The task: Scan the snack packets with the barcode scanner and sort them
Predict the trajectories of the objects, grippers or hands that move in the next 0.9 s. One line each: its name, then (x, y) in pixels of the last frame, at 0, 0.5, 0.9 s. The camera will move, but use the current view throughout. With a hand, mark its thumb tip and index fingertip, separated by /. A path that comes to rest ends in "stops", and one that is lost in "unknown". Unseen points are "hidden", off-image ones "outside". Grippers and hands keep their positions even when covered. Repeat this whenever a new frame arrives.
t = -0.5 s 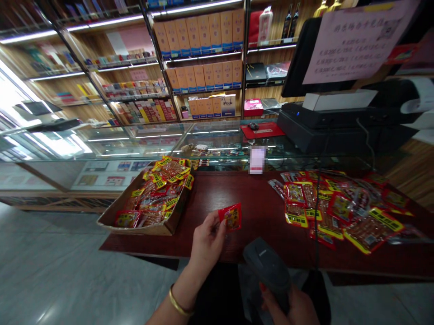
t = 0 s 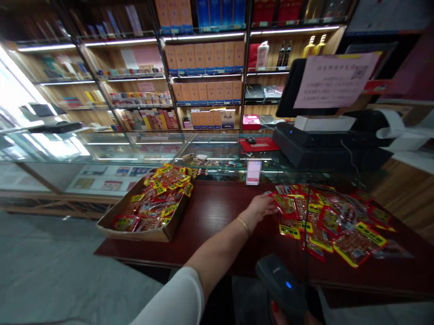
black handheld barcode scanner: hidden (268, 241) (250, 226)
left hand: (278, 199)/(275, 200) (170, 203)/(175, 199) (152, 222)/(157, 212)

